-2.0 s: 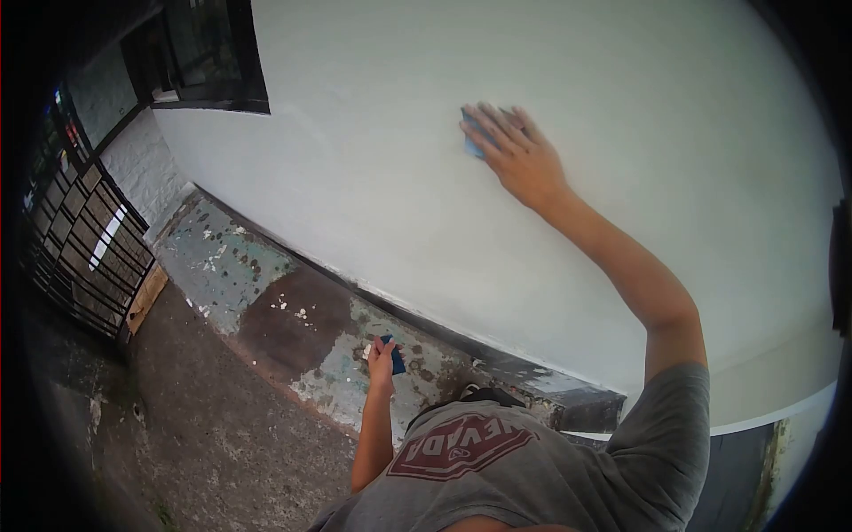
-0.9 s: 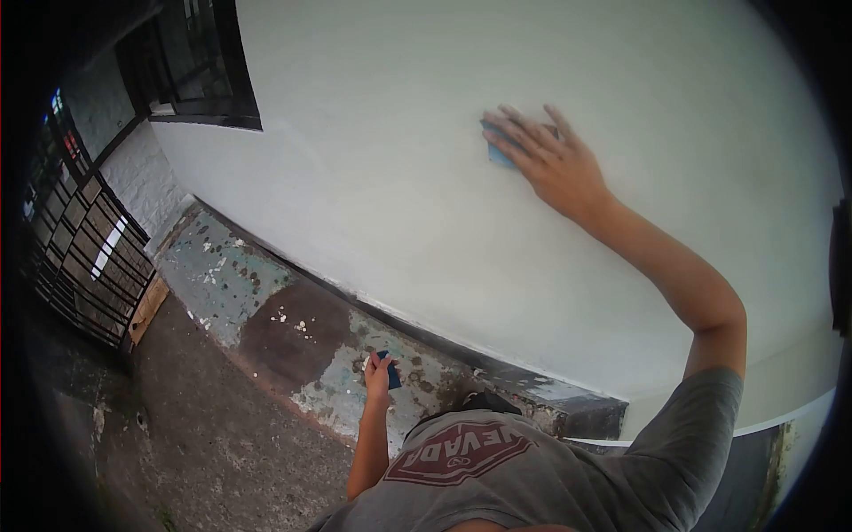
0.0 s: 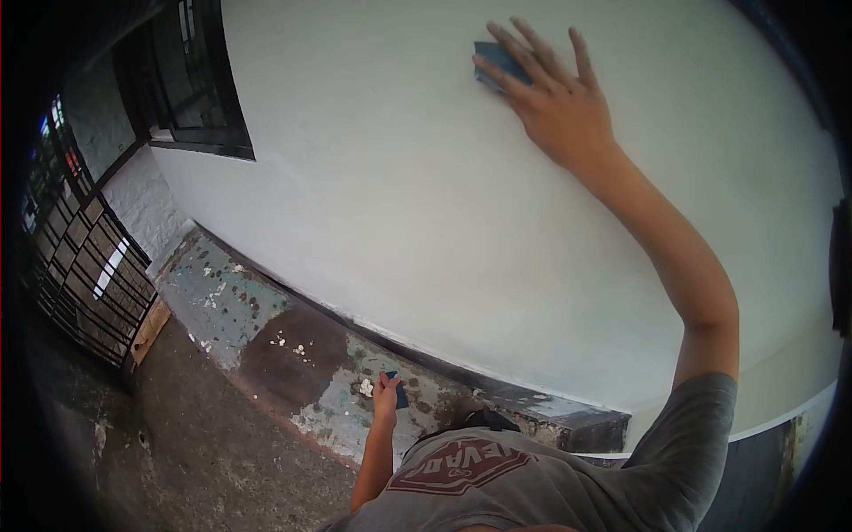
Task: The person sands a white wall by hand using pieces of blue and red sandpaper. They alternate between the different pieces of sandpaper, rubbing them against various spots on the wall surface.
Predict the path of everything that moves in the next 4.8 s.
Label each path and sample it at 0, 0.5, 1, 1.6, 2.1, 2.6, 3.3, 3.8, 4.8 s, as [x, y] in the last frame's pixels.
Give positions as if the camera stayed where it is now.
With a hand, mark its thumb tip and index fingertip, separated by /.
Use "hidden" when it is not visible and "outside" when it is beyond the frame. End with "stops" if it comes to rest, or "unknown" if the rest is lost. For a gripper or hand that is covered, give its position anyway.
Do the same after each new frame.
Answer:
worn dusty blue-backed sandpaper: [503, 65] [479, 243] outside [482, 3] [486, 170] [464, 371] [500, 398] [527, 377] outside
bright blue and red sandpaper: [397, 390] [400, 391] [404, 384] [402, 395] [409, 398] [437, 394] [497, 418] [539, 405] [536, 398]
left hand: [395, 376]/[394, 375] [400, 376]/[399, 377] [405, 370]/[403, 370] [402, 381]/[400, 382] [408, 384]/[408, 384] [434, 375]/[447, 373] [487, 400]/[499, 392] [535, 388]/[530, 380] [591, 9]/outside
right hand: [514, 91]/[487, 59] [490, 255]/[466, 236] [507, 15]/outside [503, 21]/outside [488, 194]/[476, 163] [475, 356]/[464, 368] [520, 402]/[505, 424] [543, 411]/[533, 405] [537, 400]/[533, 404]

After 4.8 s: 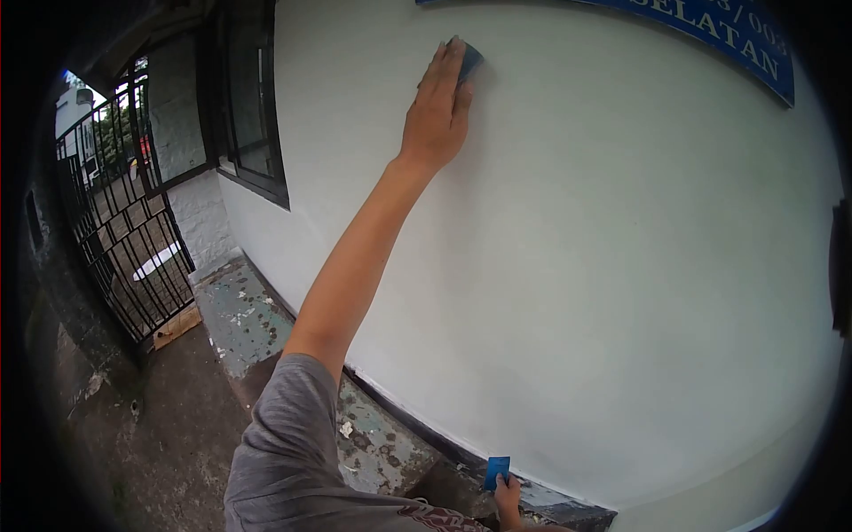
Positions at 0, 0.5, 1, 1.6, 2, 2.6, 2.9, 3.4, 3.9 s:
worn dusty blue-backed sandpaper: [461, 63] [544, 66] [491, 38] [450, 56] [517, 55] [488, 80] [575, 200] [598, 213] [559, 127]
bright blue and red sandpaper: [498, 472] [518, 475] [530, 486] [523, 475] [515, 484] [520, 486] [514, 486] [515, 494] [519, 491]
left hand: [463, 83]/[462, 47] [580, 84]/[581, 51] [503, 57]/[507, 29] [463, 74]/[471, 41] [542, 78]/[543, 43] [501, 108]/[508, 71] [565, 222]/[593, 205] [578, 226]/[614, 231] [576, 200]/[595, 130]
right hand: [498, 474]/[494, 478] [519, 476]/[517, 478] [534, 486]/[531, 488] [525, 476]/[524, 481] [518, 481]/[516, 485] [521, 487]/[519, 488] [516, 487]/[517, 489] [518, 492]/[518, 493] [522, 492]/[521, 495]

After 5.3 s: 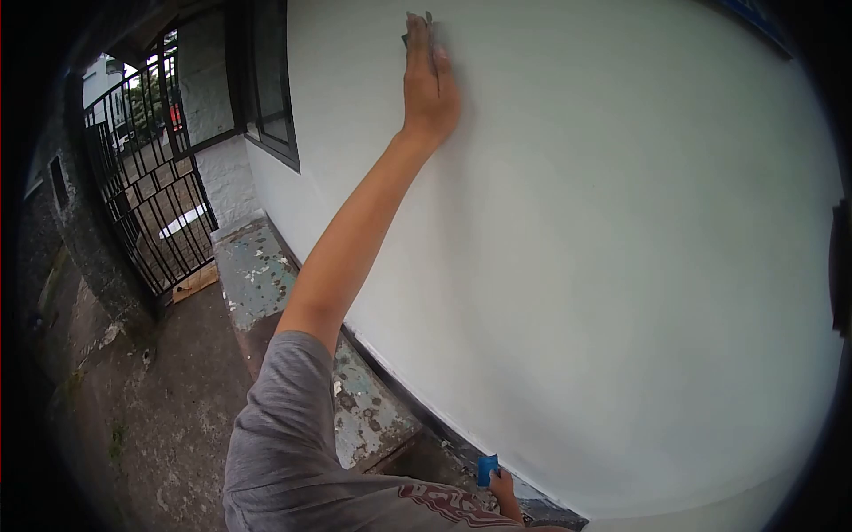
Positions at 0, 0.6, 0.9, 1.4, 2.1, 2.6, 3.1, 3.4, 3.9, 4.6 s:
worn dusty blue-backed sandpaper: [421, 35] [512, 105] [412, 104] [404, 114] [465, 81] [461, 110] [426, 136] [561, 198] [482, 94] [588, 85]
bright blue and red sandpaper: [487, 469] [492, 468] [498, 481] [502, 478] [499, 468] [494, 472] [552, 429] [702, 309] [725, 256] [733, 252]
left hand: [450, 53]/[427, 14] [501, 130]/[499, 80] [424, 124]/[409, 89] [425, 131]/[415, 105] [497, 103]/[494, 61] [486, 140]/[483, 99] [448, 162]/[442, 122] [553, 236]/[588, 217] [503, 131]/[510, 84] [607, 139]/[626, 91]
right hand: [491, 471]/[492, 472] [494, 468]/[494, 471] [500, 482]/[499, 487] [504, 479]/[505, 484] [500, 470]/[501, 472] [496, 473]/[496, 474] [568, 433]/[570, 418] [731, 311]/[728, 294] [752, 255]/[747, 256] [756, 246]/[751, 243]

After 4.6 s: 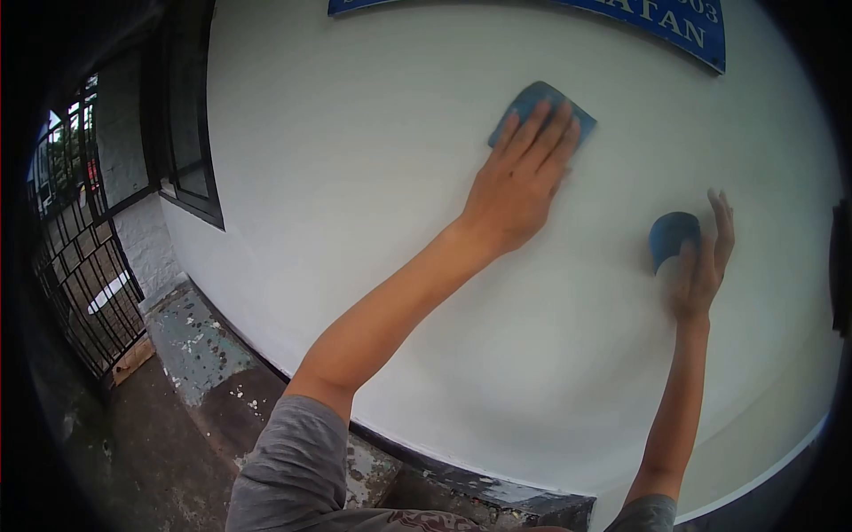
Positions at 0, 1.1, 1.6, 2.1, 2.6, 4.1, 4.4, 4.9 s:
worn dusty blue-backed sandpaper: [542, 122] [365, 244] [486, 265] [367, 231] [356, 235] [404, 285] [404, 283] [370, 258]
bright blue and red sandpaper: [675, 241] [690, 236] [702, 236] [693, 238] [697, 234] [690, 244] stops
left hand: [559, 169]/[577, 126] [370, 267]/[354, 241] [487, 292]/[509, 265] [383, 254]/[364, 225] [369, 253]/[352, 228] [450, 294]/[402, 266] [438, 285]/[397, 261] [397, 262]/[364, 241]
right hand: [695, 233]/[688, 230] [707, 234]/[696, 215] [715, 238]/[711, 206] [712, 237]/[703, 213] [716, 235]/[710, 205] [720, 217]/[716, 194] [720, 210]/[717, 191] [721, 235]/[720, 196]

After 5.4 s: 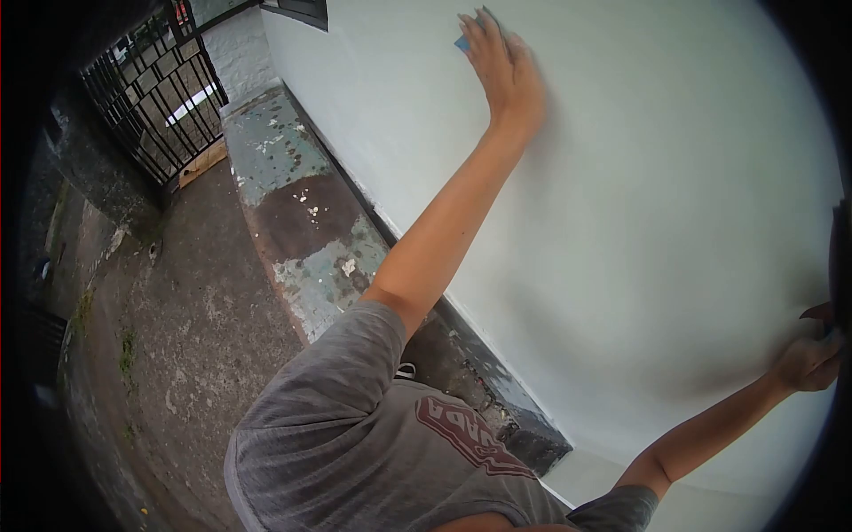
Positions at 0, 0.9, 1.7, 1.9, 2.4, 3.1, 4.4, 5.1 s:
worn dusty blue-backed sandpaper: [478, 37] [446, 82] [424, 106] [431, 182] [429, 99] [473, 300] [476, 335] [541, 214]
bright blue and red sandpaper: [820, 317] [819, 304] [817, 311] [816, 313] [825, 304] [536, 322] [449, 320] [400, 266]
left hand: [510, 43]/[475, 18] [458, 96]/[433, 79] [444, 121]/[422, 101] [444, 191]/[428, 177] [440, 108]/[418, 94] [466, 288]/[481, 275] [436, 313]/[461, 318] [395, 256]/[402, 255]

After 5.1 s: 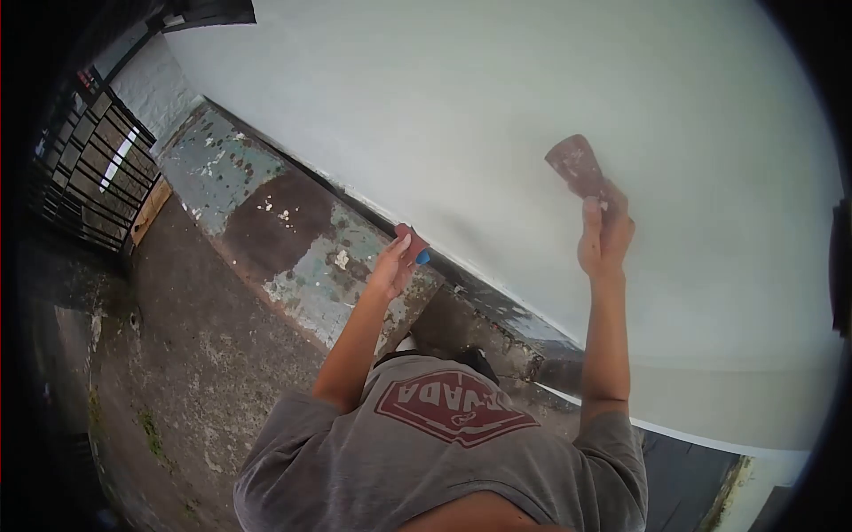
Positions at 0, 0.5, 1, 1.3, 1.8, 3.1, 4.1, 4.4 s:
worn dusty blue-backed sandpaper: [576, 166] [536, 150] [544, 151] [484, 180] [482, 185] [501, 151] [520, 82] outside
bright blue and red sandpaper: [413, 245] [408, 238] [413, 245] [414, 244] [402, 250] [403, 254] [390, 251] [392, 252]
left hand: [406, 237]/[410, 233] [403, 231]/[406, 228] [410, 238]/[412, 235] [410, 237]/[413, 232] [397, 243]/[402, 239] [398, 246]/[403, 244] [386, 245]/[389, 242] [387, 245]/[390, 243]
right hand: [586, 199]/[586, 184] [550, 179]/[532, 148] [568, 176]/[556, 144] [499, 198]/[486, 172] [502, 203]/[489, 177] [517, 179]/[508, 151] [515, 107]/[498, 72] outside

